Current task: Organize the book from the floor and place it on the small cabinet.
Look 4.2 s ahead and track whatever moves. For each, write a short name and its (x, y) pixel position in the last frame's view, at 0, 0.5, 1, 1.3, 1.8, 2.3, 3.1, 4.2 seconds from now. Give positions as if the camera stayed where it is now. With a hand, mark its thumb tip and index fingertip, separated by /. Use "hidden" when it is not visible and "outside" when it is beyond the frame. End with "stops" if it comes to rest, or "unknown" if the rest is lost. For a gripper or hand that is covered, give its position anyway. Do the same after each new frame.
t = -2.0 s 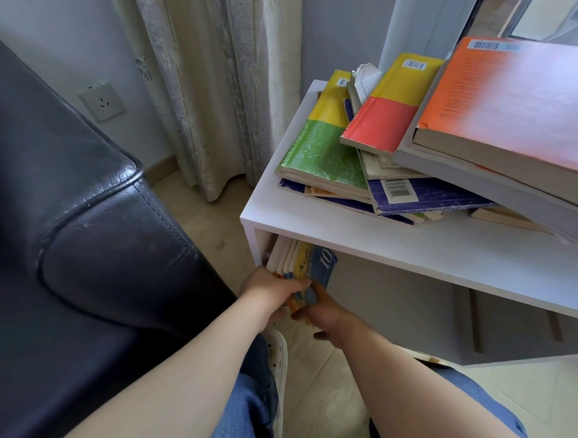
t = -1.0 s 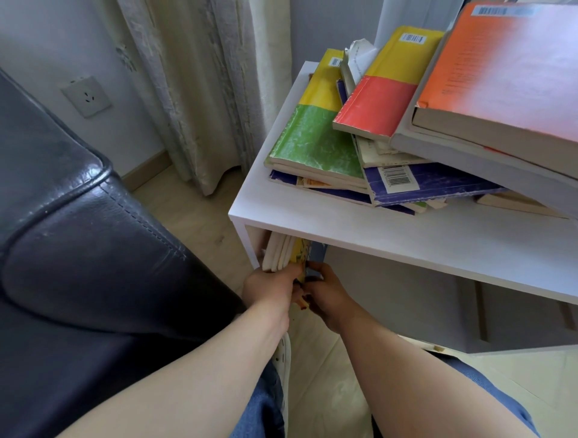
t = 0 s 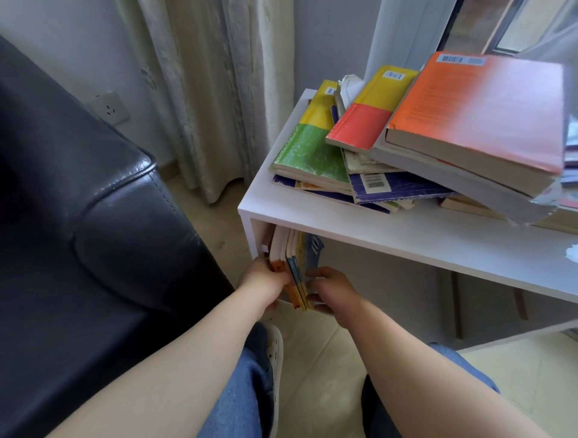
bundle of thin books with blue cover: (295, 264) (311, 259) stops
thick orange book: (479, 113) (479, 113) (479, 113) (474, 110) (472, 107) (514, 23) (429, 145) (526, 182)
left hand: (291, 271)/(281, 261) (320, 240)/(323, 236) (495, 110)/(492, 93) (507, 143)/(485, 115) (484, 173)/(492, 103) outside outside outside
right hand: (308, 282)/(303, 274) (346, 262)/(344, 262) (558, 128)/(536, 113) (517, 145)/(538, 117) (521, 121)/(555, 85) outside (560, 39)/outside outside

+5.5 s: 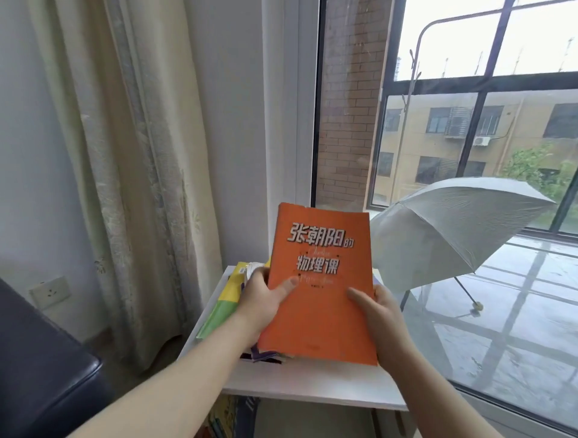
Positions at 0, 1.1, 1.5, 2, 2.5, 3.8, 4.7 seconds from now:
thick orange book: (321, 284) (317, 308) (323, 328) (316, 338) (317, 337) (312, 374) outside
white magazine with red header: hidden (319, 253) (325, 251) (325, 259) (316, 265) (301, 327) outside
left hand: (299, 274)/(288, 271) (299, 288)/(274, 284) (308, 310)/(295, 308) (304, 338)/(283, 293) (303, 319)/(293, 289) (287, 346)/(282, 304) outside
right hand: (343, 289)/(346, 289) (344, 307)/(352, 315) (342, 322)/(347, 319) (340, 353)/(348, 308) (334, 327)/(336, 292) (332, 354)/(335, 311) outside

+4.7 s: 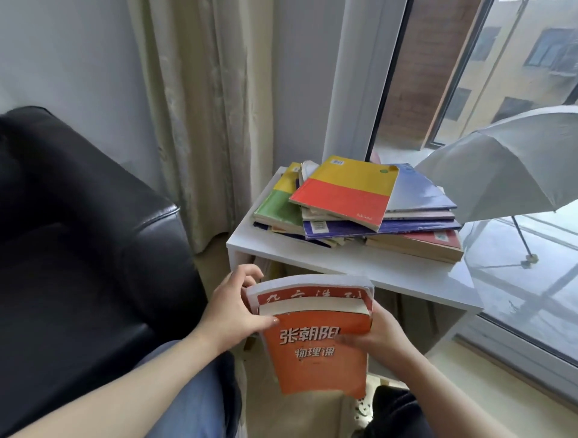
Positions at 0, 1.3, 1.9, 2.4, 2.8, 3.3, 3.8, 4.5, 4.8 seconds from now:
thick orange book: (318, 349) (309, 313) (303, 303) (299, 299) (305, 308) (303, 301) (294, 307) stops
white magazine with red header: (312, 292) (269, 283) (278, 286) (288, 294) (289, 312) (289, 300) (281, 329) (279, 326) hidden
left hand: (280, 319)/(266, 282) (290, 300)/(280, 294) (301, 295)/(280, 289) (305, 303)/(296, 286) (271, 287)/(275, 259) (265, 315)/(266, 294) (284, 292)/(283, 268) (271, 318)/(283, 300) (276, 311)/(284, 297)
right hand: (334, 341)/(338, 305) (300, 372)/(319, 317) (291, 344)/(310, 296) (286, 337)/(301, 314) (287, 330)/(300, 315) (294, 314)/(305, 298) (283, 324)/(289, 301) (285, 315)/(281, 318) (288, 307)/(282, 308)

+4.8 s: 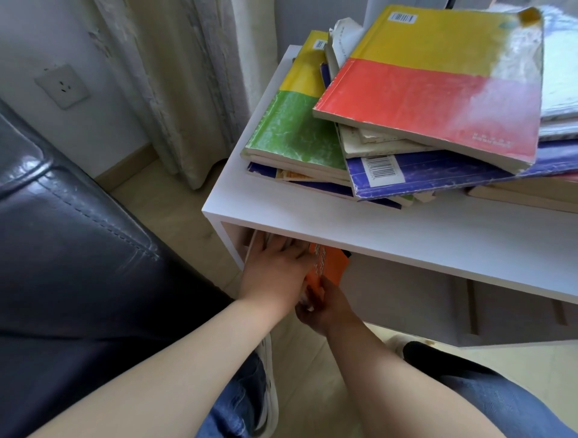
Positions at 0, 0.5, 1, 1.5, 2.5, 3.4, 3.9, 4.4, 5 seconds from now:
thick orange book: (325, 271) (325, 271) (327, 273) (325, 272) (322, 275) (324, 268) (326, 270) (337, 277) (337, 277)
white magazine with red header: hidden hidden hidden (302, 296) hidden (290, 247) (301, 252) (303, 329) (303, 329)
left hand: (297, 291)/(310, 272) (302, 287)/(309, 265) (299, 281)/(303, 257) (278, 282)/(303, 251) (293, 298)/(304, 271) (290, 299)/(303, 268) (289, 307)/(307, 271) (307, 313)/(318, 269) (414, 185)/(428, 159)
right hand: (314, 272)/(305, 271) (318, 267)/(307, 271) (318, 279)/(312, 281) (319, 286)/(316, 272) (323, 281)/(311, 252) (315, 274)/(306, 287) (319, 278)/(306, 298) (344, 292)/(339, 295) (508, 202)/(495, 216)

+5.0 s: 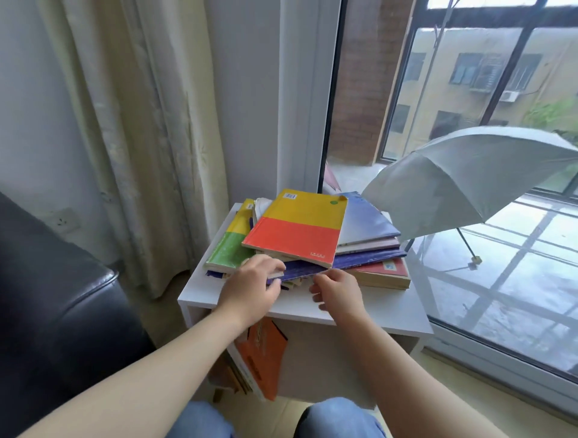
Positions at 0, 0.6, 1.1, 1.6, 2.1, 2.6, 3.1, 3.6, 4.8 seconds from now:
yellow and red English textbook: (298, 226) (299, 221) (297, 191) (318, 189) (338, 214) (372, 238) (368, 233) (369, 233) (384, 231)
blue and white physics textbook: (363, 219) (363, 219) (363, 219) (363, 219) (363, 219) (292, 221) (291, 220) (290, 220) (295, 223)
left hand: (279, 271)/(286, 261) (290, 244)/(293, 233) (263, 187)/(276, 191) (234, 144)/(251, 158) (264, 145)/(263, 142) (303, 252)/(302, 237) (308, 250)/(299, 240) (282, 239)/(291, 232) (305, 252)/(301, 240)
right hand: (317, 276)/(311, 281) (325, 253)/(330, 240) (326, 222)/(332, 231) (386, 206)/(380, 207) (383, 220)/(379, 211) (372, 270)/(376, 266) (373, 260)/(377, 259) (381, 256)/(382, 256) (396, 250)/(395, 250)

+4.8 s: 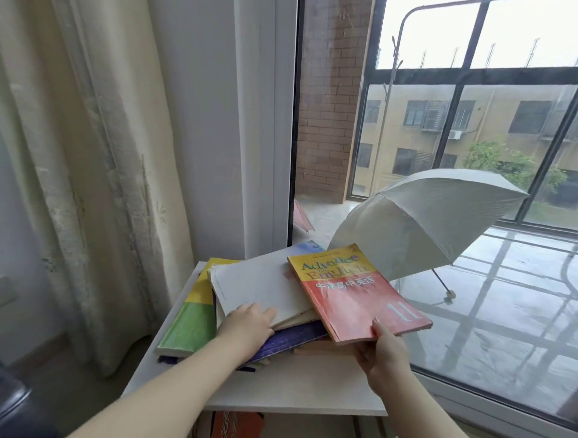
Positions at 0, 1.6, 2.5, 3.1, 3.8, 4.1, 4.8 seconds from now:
yellow and red English textbook: (354, 294) (345, 289) (318, 291) (327, 292) (344, 292) (354, 280) (342, 292)
blue and white physics textbook: (262, 287) (244, 307) (260, 312) (271, 315) (285, 305) (287, 277) (285, 266)
physics textbook with lightning cover: (298, 321) hidden (219, 305) (226, 308) (232, 289) (235, 272) (120, 294)
left hand: (271, 325)/(268, 309) (195, 332)/(199, 334) (230, 323)/(229, 321) (241, 328)/(239, 310) (228, 302)/(236, 305) (236, 297)/(239, 291) (124, 205)/(122, 207)
right hand: (368, 318)/(368, 315) (346, 322)/(345, 319) (323, 329)/(343, 310) (346, 324)/(359, 315) (351, 320)/(348, 321) (352, 305)/(348, 305) (338, 312)/(340, 314)

